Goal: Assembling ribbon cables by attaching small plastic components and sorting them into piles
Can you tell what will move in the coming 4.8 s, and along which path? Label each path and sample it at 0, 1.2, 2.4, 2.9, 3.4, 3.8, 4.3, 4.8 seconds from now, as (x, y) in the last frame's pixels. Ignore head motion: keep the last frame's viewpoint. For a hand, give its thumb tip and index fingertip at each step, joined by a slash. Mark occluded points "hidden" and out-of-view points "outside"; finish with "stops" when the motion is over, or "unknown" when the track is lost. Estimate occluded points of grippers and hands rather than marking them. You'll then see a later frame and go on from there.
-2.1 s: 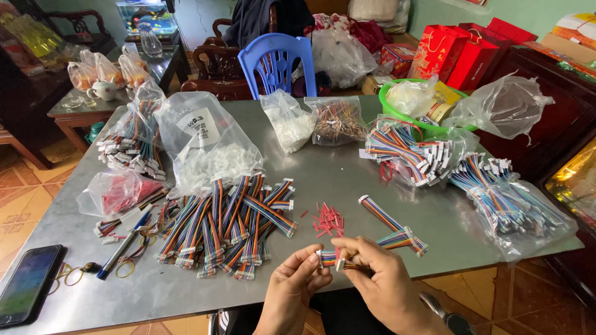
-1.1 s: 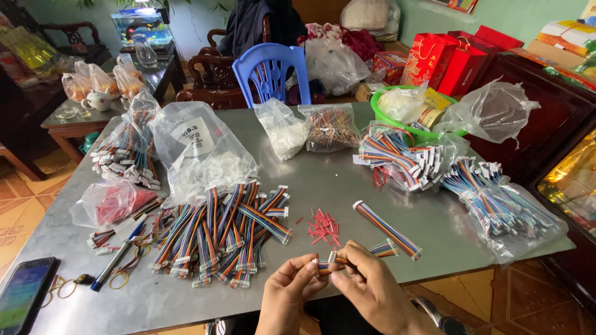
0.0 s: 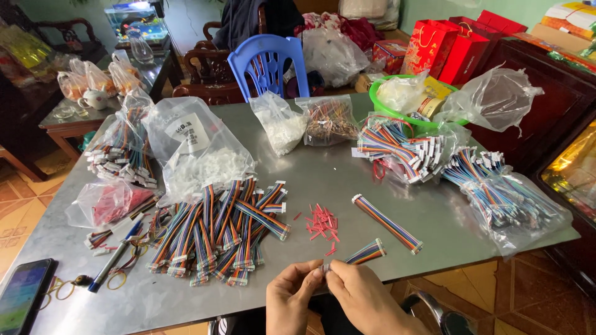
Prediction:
small white connector tool with short wires: (328, 267) (324, 265) (348, 230) (339, 234) (365, 240) (359, 246) (332, 265) (324, 275)
rainbow ribbon cable: (356, 259) (351, 255) (419, 224) stops
rainbow ribbon cable: hidden hidden (187, 144) (270, 187) (321, 226) (340, 256) (350, 258) (339, 271)
left hand: (320, 272)/(322, 264) (311, 267)/(314, 259) (177, 153)/(188, 134) (215, 199)/(213, 189) (284, 245)/(285, 236) (312, 263)/(316, 253) (314, 263)/(318, 254) (315, 266)/(321, 262)
right hand: (335, 273)/(351, 285) (328, 268)/(341, 282) (342, 240)/(358, 247) (343, 237)/(347, 242) (360, 246)/(348, 244) (339, 259)/(333, 253) (327, 270)/(320, 250) (322, 278)/(310, 254)

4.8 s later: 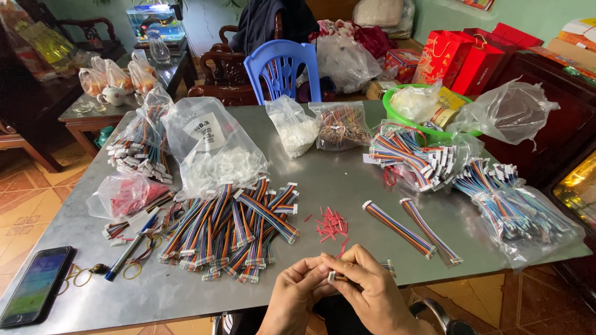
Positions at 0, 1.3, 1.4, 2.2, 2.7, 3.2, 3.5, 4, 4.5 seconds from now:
small white connector tool with short wires: (335, 276) (339, 264) (336, 268) (363, 265) (379, 263) (383, 234) (351, 238) (396, 225) (396, 243)
rainbow ribbon cable: (359, 269) (359, 255) (361, 254) (356, 247) (354, 267) (412, 230) stops
rainbow ribbon cable: (266, 215) (266, 215) (266, 215) (266, 215) (266, 215) (266, 215) (266, 215) (274, 215) (309, 184)
left hand: (326, 268)/(332, 264) (325, 264)/(327, 258) (327, 265)/(329, 258) (328, 267)/(328, 260) (326, 265)/(326, 257) (237, 208)/(247, 191) (243, 198)/(249, 197) (236, 200)/(254, 194) (273, 196)/(267, 187)
right hand: (333, 280)/(323, 254) (341, 266)/(358, 286) (341, 272)/(354, 291) (338, 272)/(351, 289) (373, 277)/(382, 280) (374, 246)/(370, 241) (348, 243)/(348, 246) (397, 231)/(399, 233) (382, 251)/(377, 249)

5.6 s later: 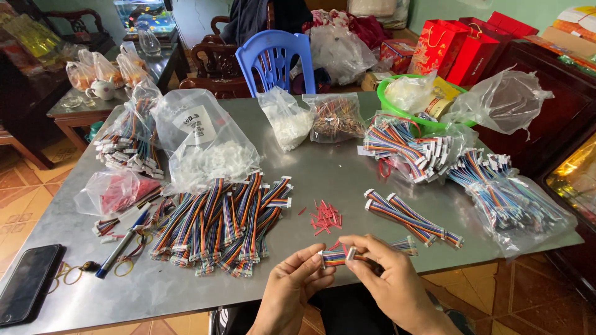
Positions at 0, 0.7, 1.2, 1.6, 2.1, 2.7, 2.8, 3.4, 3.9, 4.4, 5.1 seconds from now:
small white connector tool with short wires: (355, 256) (335, 269) (338, 270) (332, 272) (347, 254) (341, 264) (336, 265) (355, 246) (343, 248) (351, 254) (348, 261)
rainbow ribbon cable: (368, 253) (369, 255) (369, 260) (361, 266) (356, 251) (356, 261) (356, 262) (347, 257) (333, 222) (338, 226) (355, 249)
left hand: (319, 259)/(324, 249) (324, 261)/(328, 253) (325, 260)/(330, 255) (321, 262)/(326, 257) (316, 258)/(317, 253) (320, 261)/(324, 255) (319, 260)/(327, 256) (317, 259)/(317, 254) (287, 243)/(290, 234) (295, 245)/(299, 237) (314, 257)/(316, 250)
right hand: (350, 261)/(340, 245) (335, 270)/(329, 258) (335, 271)/(328, 257) (330, 272)/(321, 248) (341, 260)/(358, 276) (323, 270)/(331, 266) (324, 271)/(325, 255) (348, 253)/(358, 270) (332, 263)/(340, 259) (352, 261)/(345, 263) (334, 265)/(326, 255)

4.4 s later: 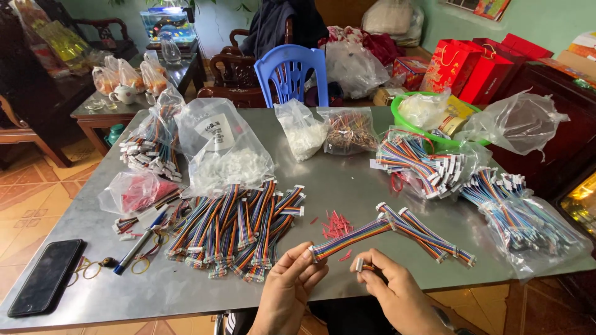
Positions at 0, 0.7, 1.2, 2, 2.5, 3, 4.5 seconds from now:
small white connector tool with short wires: (363, 266) (361, 272) (350, 276) (347, 277) (347, 267) (344, 271) (372, 241)
rainbow ribbon cable: (351, 237) (368, 262) (368, 267) (363, 269) (367, 259) (373, 263) (364, 262)
left hand: (308, 254)/(311, 246) (326, 267)/(328, 261) (332, 271)/(335, 265) (332, 266)/(339, 262) (331, 267)/(332, 262) (336, 274)/(336, 270) (329, 261)/(330, 258)
right hand: (363, 274)/(356, 275) (347, 276)/(340, 266) (338, 280)/(335, 265) (337, 278)/(333, 255) (349, 272)/(364, 287) (352, 276)/(367, 293) (351, 278)/(369, 251)

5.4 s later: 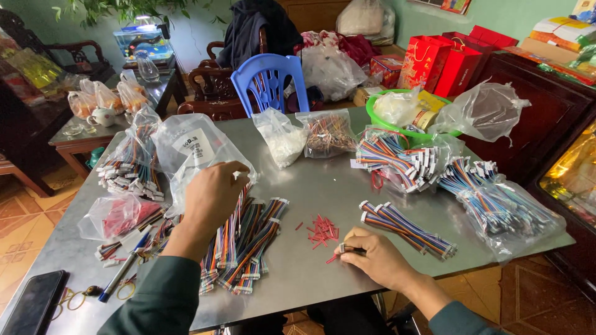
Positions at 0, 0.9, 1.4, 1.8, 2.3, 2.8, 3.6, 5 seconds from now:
small white connector tool with short wires: (346, 248) (330, 241) (348, 245) (353, 242) (328, 267) (331, 254) (325, 267) (398, 194)
rainbow ribbon cable: (238, 203) (296, 200) (329, 235) (344, 255) (357, 257) (351, 255) (352, 256) (390, 214)
left hand: (246, 175)/(247, 171) (269, 235)/(264, 220) (295, 254)/(295, 245) (312, 266)/(314, 256) (316, 268)/(318, 258) (313, 264)/(315, 258) (322, 271)/(323, 266) (257, 225)/(272, 228)
right hand: (342, 259)/(342, 260) (331, 245)/(334, 247) (333, 256)/(327, 250) (334, 261)/(332, 258) (325, 273)/(314, 258) (330, 274)/(324, 265) (331, 270)/(343, 283) (383, 212)/(401, 208)

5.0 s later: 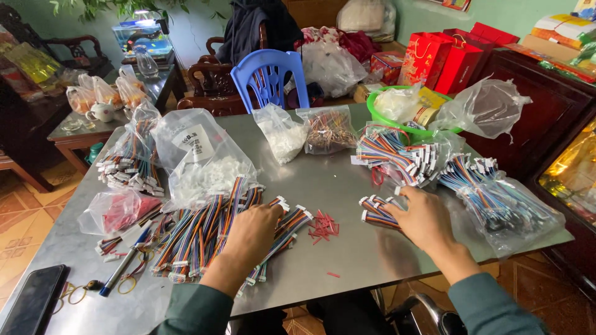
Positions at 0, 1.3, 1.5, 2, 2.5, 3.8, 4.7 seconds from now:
small white connector tool with short wires: (399, 191) (353, 240) (351, 241) (334, 262) (336, 255) (327, 262) (385, 200)
rainbow ribbon cable: (391, 210) (404, 218) (404, 218) (404, 218) (404, 218) (404, 218) hidden
rainbow ribbon cable: (277, 205) (349, 248) (361, 245) (357, 255) (355, 248) (353, 248) (377, 206)
left hand: (258, 221)/(273, 224) (318, 259)/(321, 247) (315, 257)/(317, 246) (321, 261)/(324, 251) (318, 259)/(319, 253) (321, 262)/(321, 255) (300, 219)/(283, 232)
right hand: (384, 209)/(402, 204) (333, 252)/(327, 246) (336, 253)/(329, 235) (326, 267)/(320, 252) (339, 259)/(354, 273) (333, 264)/(343, 278) (380, 210)/(383, 203)

